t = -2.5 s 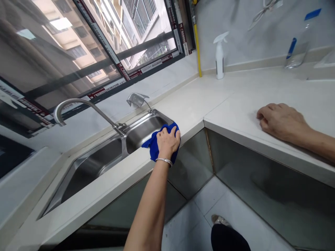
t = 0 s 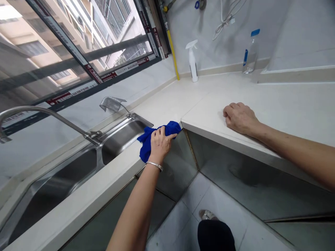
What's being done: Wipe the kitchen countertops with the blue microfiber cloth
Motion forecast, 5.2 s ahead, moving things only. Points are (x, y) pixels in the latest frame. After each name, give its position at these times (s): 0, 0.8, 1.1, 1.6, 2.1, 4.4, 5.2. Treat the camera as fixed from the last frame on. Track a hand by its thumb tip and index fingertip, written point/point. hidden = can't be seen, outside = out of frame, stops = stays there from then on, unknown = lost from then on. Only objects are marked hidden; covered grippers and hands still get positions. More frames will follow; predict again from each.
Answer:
blue microfiber cloth: (158, 140) (163, 134) (162, 136) (140, 158) (106, 191) (103, 192) (150, 142)
left hand: (173, 138)/(177, 135) (178, 129)/(182, 127) (175, 133)/(179, 130) (155, 155)/(159, 151) (122, 185)/(130, 179) (117, 173)/(118, 168) (157, 129)/(156, 127)

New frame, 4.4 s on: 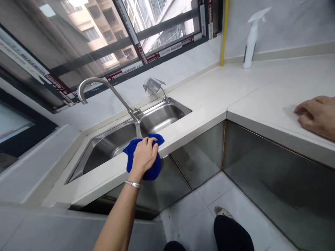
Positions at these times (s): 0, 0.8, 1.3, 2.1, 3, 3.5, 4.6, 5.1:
blue microfiber cloth: (144, 156) (185, 125) (189, 121) (191, 126) (175, 137) (158, 147) (131, 162) (130, 161)
left hand: (156, 144)/(156, 141) (195, 113)/(194, 111) (199, 110)/(199, 107) (204, 117)/(204, 113) (188, 129)/(187, 125) (170, 136)/(168, 133) (140, 147)/(138, 144) (137, 146)/(136, 143)

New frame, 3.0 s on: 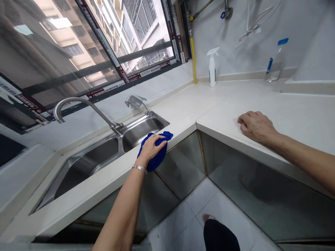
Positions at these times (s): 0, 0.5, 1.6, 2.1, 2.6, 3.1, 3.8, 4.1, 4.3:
blue microfiber cloth: (154, 150) (138, 161) (110, 179) (110, 179) (106, 179) (89, 191) (74, 203) (66, 210) (64, 211)
left hand: (165, 142)/(165, 138) (149, 150)/(148, 147) (120, 163)/(119, 160) (118, 163)/(118, 159) (113, 162)/(112, 159) (96, 172)/(94, 170) (81, 183)/(79, 182) (72, 189)/(68, 189) (70, 191)/(66, 192)

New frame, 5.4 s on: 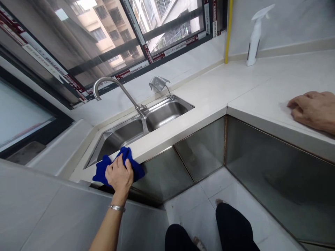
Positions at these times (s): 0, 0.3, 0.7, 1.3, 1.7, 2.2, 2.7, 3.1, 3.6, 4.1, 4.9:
blue microfiber cloth: (119, 169) (133, 160) (150, 149) (161, 142) (165, 139) (176, 132) (182, 128) stops
left hand: (127, 160)/(121, 154) (143, 153)/(136, 145) (164, 145)/(157, 135) (176, 137)/(169, 126) (181, 136)/(174, 123) (192, 129)/(185, 116) (200, 124)/(191, 112) stops

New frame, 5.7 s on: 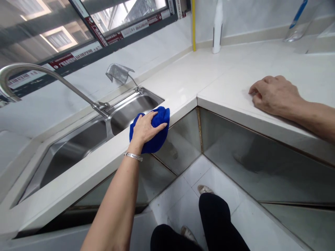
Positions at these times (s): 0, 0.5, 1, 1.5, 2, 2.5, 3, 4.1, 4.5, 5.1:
blue microfiber cloth: (150, 130) (149, 130) (149, 131) (143, 136) (140, 139) (136, 141) (136, 141) (127, 149) (103, 167) (78, 188)
left hand: (166, 123)/(158, 113) (165, 124)/(157, 113) (162, 126)/(157, 114) (157, 131)/(151, 118) (154, 133)/(148, 121) (152, 135)/(145, 123) (151, 135)/(145, 123) (142, 143)/(135, 130) (117, 159)/(112, 147) unknown

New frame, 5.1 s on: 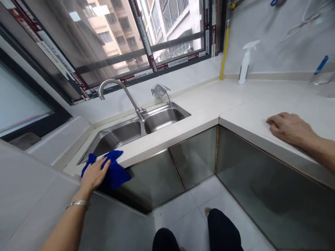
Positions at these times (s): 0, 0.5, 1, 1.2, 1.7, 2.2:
blue microfiber cloth: (121, 161) (107, 168) (149, 147) (168, 137) (189, 122) (205, 112)

